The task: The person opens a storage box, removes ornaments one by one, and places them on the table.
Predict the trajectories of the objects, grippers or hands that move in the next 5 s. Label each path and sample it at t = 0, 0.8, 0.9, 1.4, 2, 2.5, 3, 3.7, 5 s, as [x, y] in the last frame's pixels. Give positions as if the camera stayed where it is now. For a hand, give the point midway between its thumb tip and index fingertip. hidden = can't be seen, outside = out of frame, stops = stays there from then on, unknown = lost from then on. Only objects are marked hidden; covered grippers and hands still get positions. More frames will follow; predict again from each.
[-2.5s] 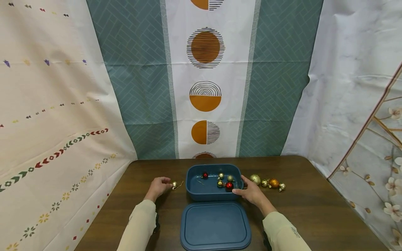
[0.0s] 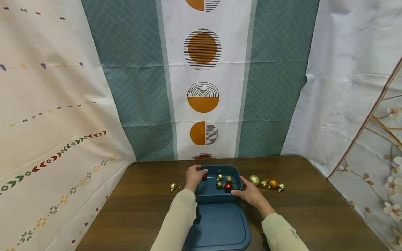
small red ball ornament: [205, 176] hidden hidden hidden [207, 177] [208, 177] [207, 174] [202, 161] [161, 166]
left hand: [202, 168] [202, 173] [202, 174] [203, 176] [206, 178] [207, 179] [206, 176] [200, 163] [158, 169]

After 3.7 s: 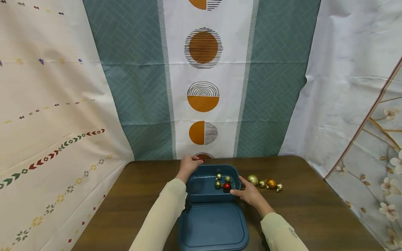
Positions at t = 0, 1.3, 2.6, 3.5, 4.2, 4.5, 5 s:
small red ball ornament: [201, 160] [160, 165] [164, 183] stops
left hand: [199, 162] [157, 168] [161, 185] [163, 186] [160, 180] [162, 176] [175, 169]

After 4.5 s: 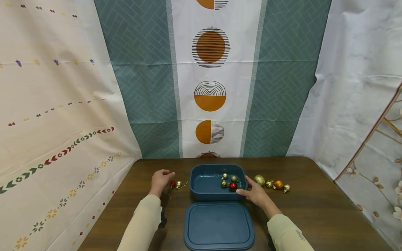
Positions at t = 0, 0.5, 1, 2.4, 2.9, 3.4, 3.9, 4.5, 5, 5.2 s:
small shiny gold ornament: [224, 183] [224, 183] [224, 183] [224, 183] [224, 183] [224, 183] [224, 183] [222, 181] [220, 177] [219, 176]
left hand: [169, 174] [182, 167] [193, 166] [220, 177] [220, 178] [222, 182] [224, 184] [222, 181] [220, 178] [218, 177]

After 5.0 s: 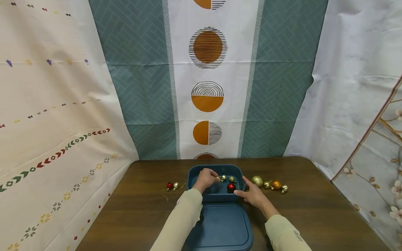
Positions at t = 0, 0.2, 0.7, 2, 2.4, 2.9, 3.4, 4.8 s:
small shiny gold ornament: [218, 178] [217, 177] [213, 173] [172, 166] [161, 175] [161, 182] [161, 186] [162, 187]
left hand: [217, 179] [216, 178] [212, 174] [170, 167] [158, 176] [156, 184] [158, 186] [159, 175]

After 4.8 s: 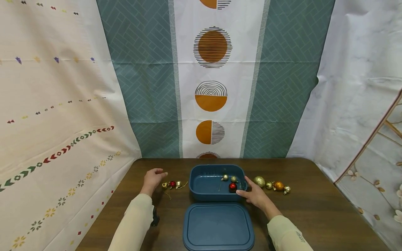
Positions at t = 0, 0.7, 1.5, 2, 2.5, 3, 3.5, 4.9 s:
left hand: [162, 173] [176, 166] [197, 167] [212, 171] [222, 176] [227, 179] [230, 181] [231, 183]

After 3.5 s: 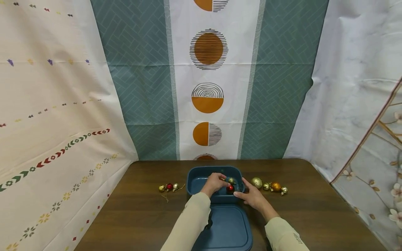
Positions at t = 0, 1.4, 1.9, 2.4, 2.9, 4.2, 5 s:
larger red ball ornament: [230, 188] [228, 184] [223, 179] [217, 176] [206, 169] [164, 169] [152, 178]
left hand: [227, 182] [228, 185] [222, 178] [216, 175] [205, 168] [161, 169] [149, 178]

